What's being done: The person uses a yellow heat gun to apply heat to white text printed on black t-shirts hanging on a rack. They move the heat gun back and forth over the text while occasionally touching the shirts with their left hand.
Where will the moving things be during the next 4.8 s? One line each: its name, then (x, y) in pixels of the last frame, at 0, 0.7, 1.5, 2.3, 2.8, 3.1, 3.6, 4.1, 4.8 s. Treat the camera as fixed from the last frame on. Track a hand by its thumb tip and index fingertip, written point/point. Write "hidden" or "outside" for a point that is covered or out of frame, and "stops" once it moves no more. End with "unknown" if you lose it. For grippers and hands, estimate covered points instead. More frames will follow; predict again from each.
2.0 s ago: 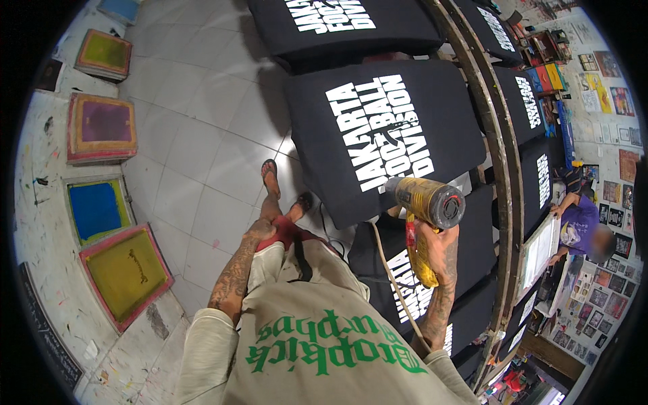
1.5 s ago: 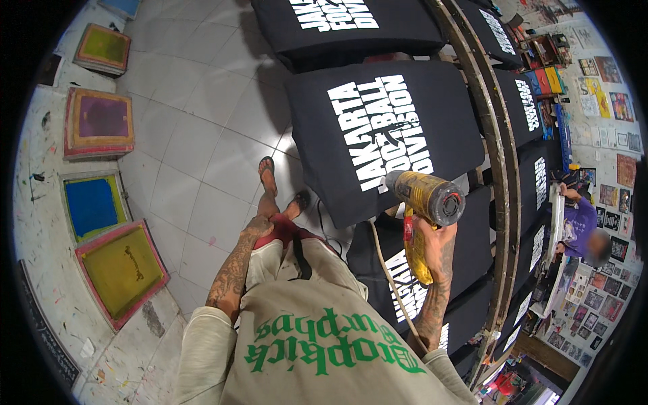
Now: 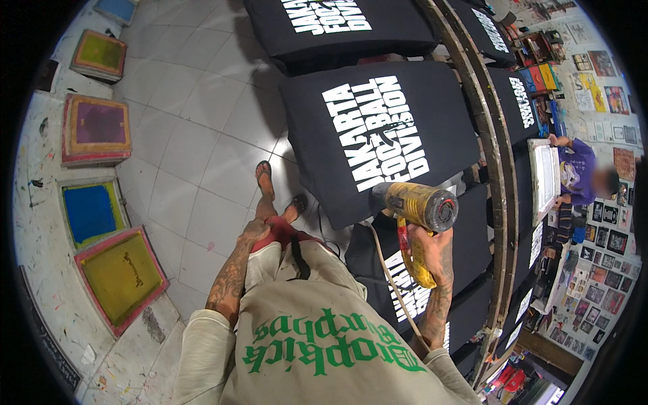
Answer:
yellow heat gun: (416, 206) (418, 190) (403, 187) (403, 179) (414, 181) (417, 188) (416, 188) (389, 192) (388, 182)
left hand: (272, 224)/(265, 220) (341, 169)/(343, 158) (343, 175)/(342, 150) (343, 175)/(341, 151) (356, 208)/(360, 180) (356, 209)/(363, 181) (349, 207)/(356, 177) (329, 160)/(336, 132) (323, 143)/(330, 120)
right hand: (412, 231)/(414, 214) (411, 212)/(416, 194) (399, 210)/(402, 193) (401, 201)/(404, 180) (410, 199)/(415, 181) (414, 209)/(422, 190) (408, 205)/(415, 191) (380, 214)/(389, 201) (375, 204)/(394, 184)

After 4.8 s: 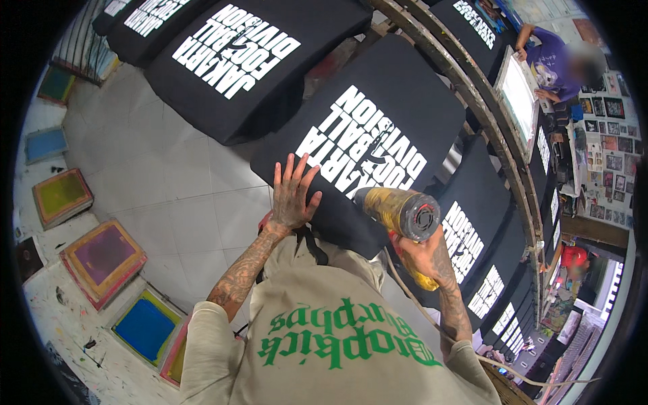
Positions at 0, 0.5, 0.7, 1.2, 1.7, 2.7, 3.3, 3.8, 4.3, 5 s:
yellow heat gun: (399, 213) (415, 199) (401, 215) (395, 213) (406, 201) (399, 219) (394, 193) (387, 197) (381, 197) (405, 186)
left hand: (321, 193)/(315, 167) (319, 194)/(316, 170) (319, 195)/(316, 171) (319, 196)/(315, 173) (318, 197)/(315, 175) (291, 165)/(287, 145) stops
right hand: (397, 240)/(405, 209) (406, 230)/(420, 191) (399, 246)/(409, 203) (392, 239)/(408, 192) (398, 232)/(416, 186) (397, 247)/(408, 200) (389, 223)/(402, 175) (383, 227)/(397, 175) (384, 227)/(391, 173) (396, 221)/(411, 173)

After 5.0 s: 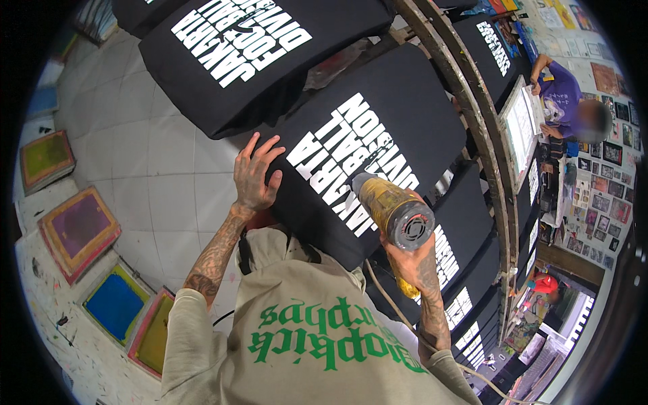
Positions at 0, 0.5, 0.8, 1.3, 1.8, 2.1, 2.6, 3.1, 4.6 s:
yellow heat gun: (395, 211) (380, 209) (376, 212) (368, 208) (354, 213) (347, 212) (366, 191) (360, 201) (345, 198)
left hand: (280, 169)/(281, 149) (278, 170)/(281, 150) (277, 170)/(282, 149) (278, 171)/(283, 151) (275, 171)/(282, 153) (275, 171)/(282, 152) (277, 172)/(284, 154) (263, 168)/(273, 152) (261, 165)/(260, 144)
right hand: (381, 244)/(404, 198) (368, 239)/(393, 188) (367, 242)/(388, 193) (357, 240)/(379, 186) (347, 247)/(363, 188) (343, 246)/(357, 186) (363, 226)/(374, 167) (356, 232)/(370, 172) (341, 228)/(352, 166)

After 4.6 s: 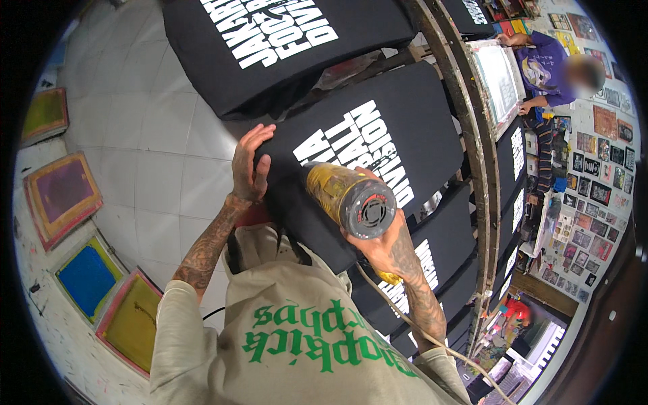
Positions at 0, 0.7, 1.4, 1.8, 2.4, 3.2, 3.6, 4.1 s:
yellow heat gun: (350, 199) (367, 182) (372, 181) (376, 185) (346, 201) (348, 177) (345, 173) (368, 158)
left hand: (266, 155)/(269, 134) (257, 143)/(262, 126) (261, 186)/(242, 157) (240, 203)/(229, 189) (225, 208)/(223, 206) (254, 205)/(253, 203) (238, 204)/(239, 203) (249, 208)/(246, 206)
right hand: (342, 229)/(362, 170) (355, 220)/(371, 171) (358, 216)/(371, 172) (366, 220)/(381, 174) (343, 232)/(361, 169) (341, 212)/(358, 151) (341, 202)/(352, 149) (357, 191)/(372, 138)

